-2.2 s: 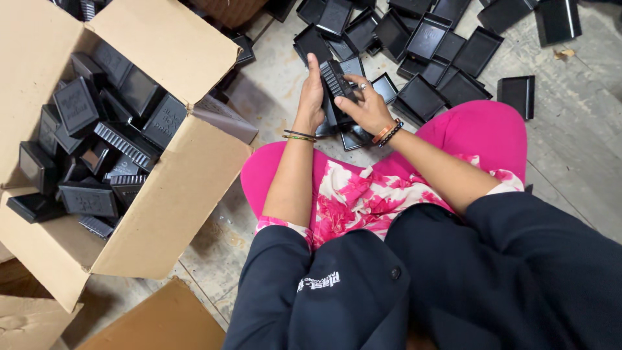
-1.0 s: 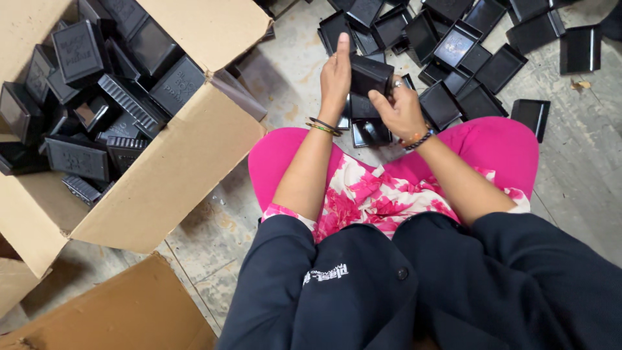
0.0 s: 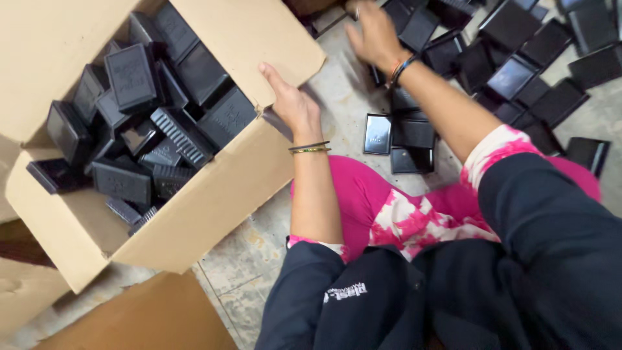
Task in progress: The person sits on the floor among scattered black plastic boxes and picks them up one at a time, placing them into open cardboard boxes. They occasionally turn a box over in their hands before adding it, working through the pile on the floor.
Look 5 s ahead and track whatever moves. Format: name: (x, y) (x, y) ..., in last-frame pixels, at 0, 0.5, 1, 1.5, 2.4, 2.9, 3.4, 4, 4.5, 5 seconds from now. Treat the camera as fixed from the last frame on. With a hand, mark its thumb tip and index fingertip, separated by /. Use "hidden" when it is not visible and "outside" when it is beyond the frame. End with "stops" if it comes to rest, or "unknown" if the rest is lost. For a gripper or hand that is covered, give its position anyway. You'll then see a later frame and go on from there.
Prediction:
open tan cardboard box: (146, 126) (161, 104) (164, 105) (157, 112) (198, 106) (186, 120) (178, 140) (185, 174) stops
black plastic box halves: hidden (277, 38) (339, 82) (349, 104) hidden hidden hidden hidden hidden hidden
black plastic box half: hidden hidden hidden hidden hidden hidden hidden (410, 99) (409, 118) (402, 138)
black plastic box half: hidden hidden hidden hidden hidden hidden (413, 78) (438, 97) (437, 114) hidden
left hand: (260, 69)/(261, 59) (275, 91)/(266, 87) (260, 89)/(260, 82) (263, 86)/(260, 81) (302, 31)/(303, 34) (292, 26)/(294, 30) (300, 22)/(304, 20) (399, 69)/(432, 58) (431, 108)/(418, 73) (403, 102)/(410, 93)
right hand: (344, 19)/(349, 5) (277, 63)/(261, 24) (365, 93)/(350, 71) (304, 78)/(298, 57) (310, 43)/(305, 34) (339, 84)/(333, 69) (409, 89)/(412, 73) (432, 103)/(432, 94) (438, 112)/(426, 102) (433, 121)/(444, 104)

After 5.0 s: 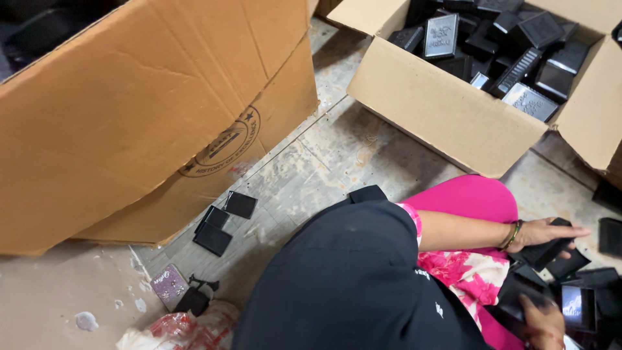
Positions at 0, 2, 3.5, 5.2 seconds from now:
black plastic box half: (546, 245) (555, 198) (551, 231) hidden
left hand: (607, 230)/(599, 239) (585, 162)/(577, 173) (588, 194)/(589, 228) (569, 171)/(567, 187)
right hand: (521, 287)/(538, 294) (554, 294)/(575, 298) (536, 239)/(564, 240) (520, 260)/(547, 251)

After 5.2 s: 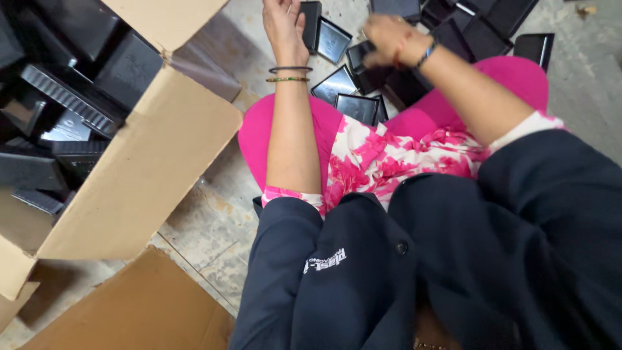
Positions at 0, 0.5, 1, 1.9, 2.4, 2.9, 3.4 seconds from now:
ribbed black plastic box: hidden (357, 34) (338, 32) (303, 26) (350, 26) (346, 29) (349, 17)
left hand: outside (361, 18)/(344, 15) unknown

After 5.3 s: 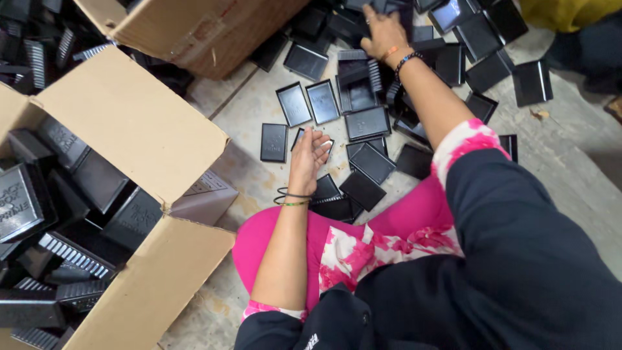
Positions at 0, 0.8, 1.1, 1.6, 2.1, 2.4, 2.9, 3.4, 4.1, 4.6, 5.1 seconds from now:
black plastic box half: hidden (312, 160) (322, 168) (318, 160) (316, 161) (306, 161) (318, 118) hidden hidden hidden hidden
ribbed black plastic box half: hidden (446, 75) (362, 134) (333, 142) (323, 158) (312, 157) (326, 113) hidden hidden hidden hidden
black plastic box: hidden hidden hidden hidden hidden hidden hidden hidden hidden (302, 140) (358, 145)
left hand: (307, 130)/(321, 134) (306, 145)/(297, 132) (323, 137)/(326, 135) (287, 129)/(318, 124) (283, 130)/(314, 129) (266, 130)/(299, 129) (245, 137)/(281, 128) (260, 128)/(288, 122) (331, 136)/(320, 133) (313, 141)/(289, 123) (353, 133)/(352, 138)
right hand: (358, 36)/outside (412, 85)/(415, 68) (372, 125)/(370, 108) (332, 165)/(339, 133) (320, 182)/(322, 153) (321, 194)/(322, 160) (343, 144)/(358, 119) (339, 155)/(345, 139) (355, 175)/(360, 173) (374, 173)/(371, 165) (360, 134)/(358, 118)

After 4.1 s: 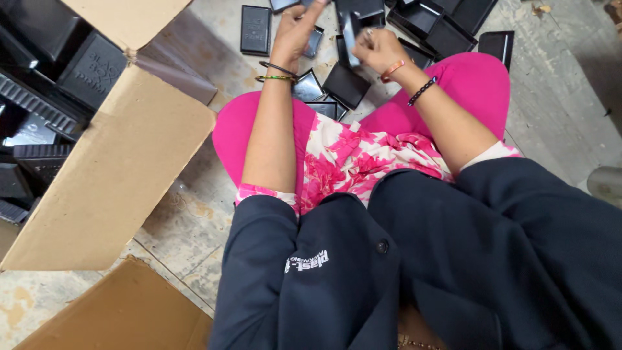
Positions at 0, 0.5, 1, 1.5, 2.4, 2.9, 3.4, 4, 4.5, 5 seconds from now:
black plastic box: hidden (290, 11) (351, 15) outside (300, 33) hidden hidden hidden hidden hidden
black plastic box half: hidden hidden hidden hidden hidden hidden hidden (329, 12) (307, 51) (304, 38)
left hand: (322, 2)/(309, 6) (302, 13)/outside outside/(345, 3) outside outside outside outside outside outside/(305, 5) outside
right hand: (346, 52)/(351, 52) (365, 64)/(362, 55) (354, 5)/outside (323, 34)/(326, 3) (309, 60)/(318, 17) unknown

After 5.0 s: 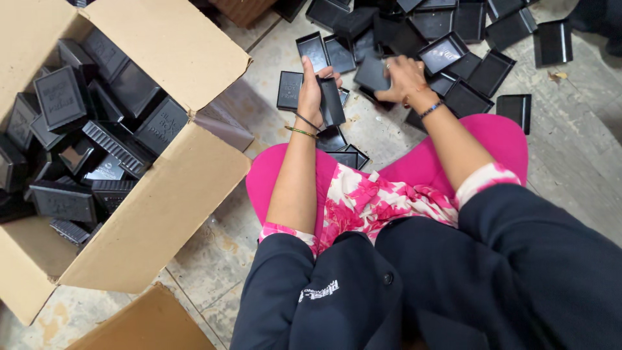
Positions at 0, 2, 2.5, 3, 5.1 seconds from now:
black plastic box half: (331, 139) (331, 139) (338, 116) hidden hidden
right hand: (372, 92)/(381, 67) (346, 153)/(343, 125) (345, 134)/(344, 115) (492, 108)/(523, 99) (349, 44)/(354, 27)

